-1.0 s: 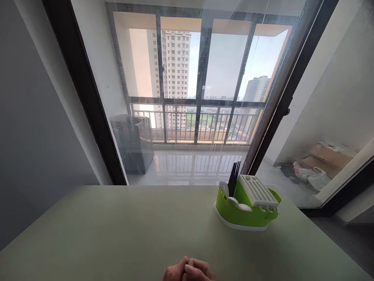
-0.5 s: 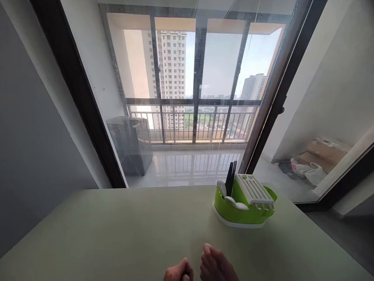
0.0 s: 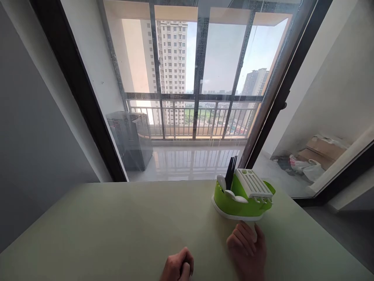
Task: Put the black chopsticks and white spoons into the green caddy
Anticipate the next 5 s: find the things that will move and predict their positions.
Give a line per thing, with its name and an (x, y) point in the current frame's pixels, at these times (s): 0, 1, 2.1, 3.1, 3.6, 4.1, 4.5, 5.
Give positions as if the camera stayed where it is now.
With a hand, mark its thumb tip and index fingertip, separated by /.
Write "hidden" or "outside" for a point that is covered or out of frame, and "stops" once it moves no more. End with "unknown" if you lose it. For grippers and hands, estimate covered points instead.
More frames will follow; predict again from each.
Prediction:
green utensil caddy: (243, 198) (243, 198) (243, 198) (243, 198) (239, 201) (234, 203) (211, 210) (196, 221)
right hand: (252, 225)/(253, 238) (293, 237)/(290, 234) (308, 226)/(297, 216) unknown

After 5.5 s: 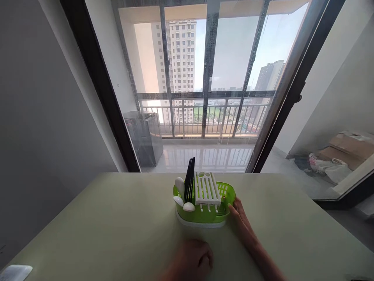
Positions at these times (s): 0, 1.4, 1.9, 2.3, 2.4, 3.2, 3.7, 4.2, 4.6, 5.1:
bunch of black chopsticks: (189, 182) (193, 177) (155, 161) (123, 261) (121, 270) outside outside outside stops
left hand: (203, 261)/(211, 269) (196, 158)/(194, 162) (135, 137)/(141, 139) (139, 201)/(137, 203) (140, 207)/(137, 209) (134, 241)/(123, 242) (130, 238)/(115, 240) (134, 221)/(126, 211) (175, 199)/(177, 183) (184, 194)/(187, 182)
right hand: (230, 204)/(228, 192) (250, 199)/(245, 196) (250, 199)/(245, 197) (251, 202)/(246, 198) stops

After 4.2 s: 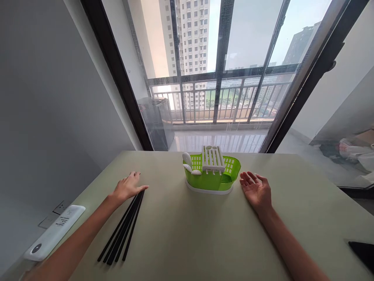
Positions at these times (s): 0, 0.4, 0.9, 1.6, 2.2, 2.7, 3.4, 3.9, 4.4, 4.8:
bunch of white spoons: (189, 165) (189, 165) (189, 165) (192, 168) (196, 167) (190, 156) (149, 203) (152, 212) (155, 214) (154, 216)
left hand: (150, 184)/(143, 177) (182, 163)/(184, 152) (189, 159)/(193, 153) (198, 179)/(197, 164) (197, 167)/(200, 167) (183, 149)/(186, 148) (150, 186)/(145, 197) (157, 198)/(148, 204) (160, 201)/(152, 204) (159, 202)/(151, 202)

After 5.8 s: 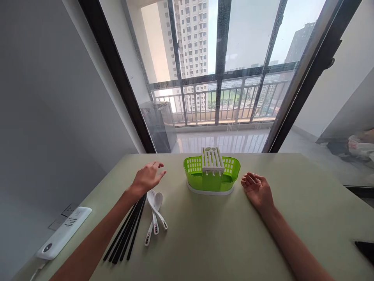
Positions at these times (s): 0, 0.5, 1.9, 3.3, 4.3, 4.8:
left hand: (166, 171)/(164, 169) (224, 177)/(223, 159) (228, 211)/(224, 189) (240, 224)/(231, 196) (237, 221)/(228, 195) (236, 222)/(228, 196)
right hand: (253, 177)/(251, 174) (253, 176)/(252, 174) (237, 185)/(236, 186) (226, 194)/(226, 193) (223, 192)/(223, 194) (222, 193)/(222, 194)

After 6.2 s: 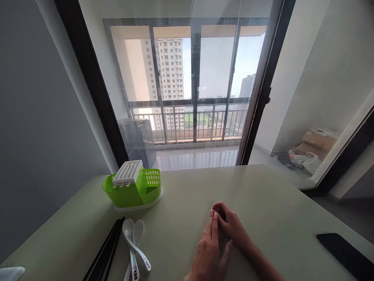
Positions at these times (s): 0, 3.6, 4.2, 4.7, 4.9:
bunch of black chopsticks: (108, 251) hidden (168, 251) (197, 246) (201, 243)
right hand: (213, 212)/(212, 213) (213, 215)/(213, 217) (213, 214)/(213, 217) (210, 217)/(207, 205) (209, 222)/(205, 208)

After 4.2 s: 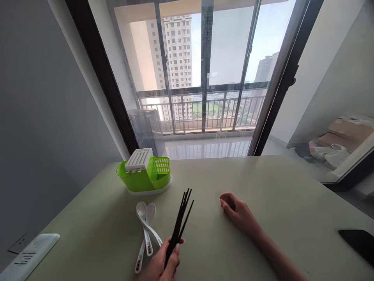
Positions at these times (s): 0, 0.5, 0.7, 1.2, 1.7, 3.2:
bunch of black chopsticks: (177, 230) (205, 228) (209, 226) (213, 226) (214, 233) (211, 250)
left hand: (182, 246)/(183, 243) (204, 242)/(204, 231) (201, 262)/(202, 229) (208, 267)/(210, 229) (214, 256)/(209, 233) (149, 234)/(143, 249)
right hand: (222, 200)/(221, 203) (219, 202)/(215, 192) (218, 207)/(213, 194) (217, 210)/(211, 200) (221, 204)/(217, 197) (222, 202)/(218, 199)

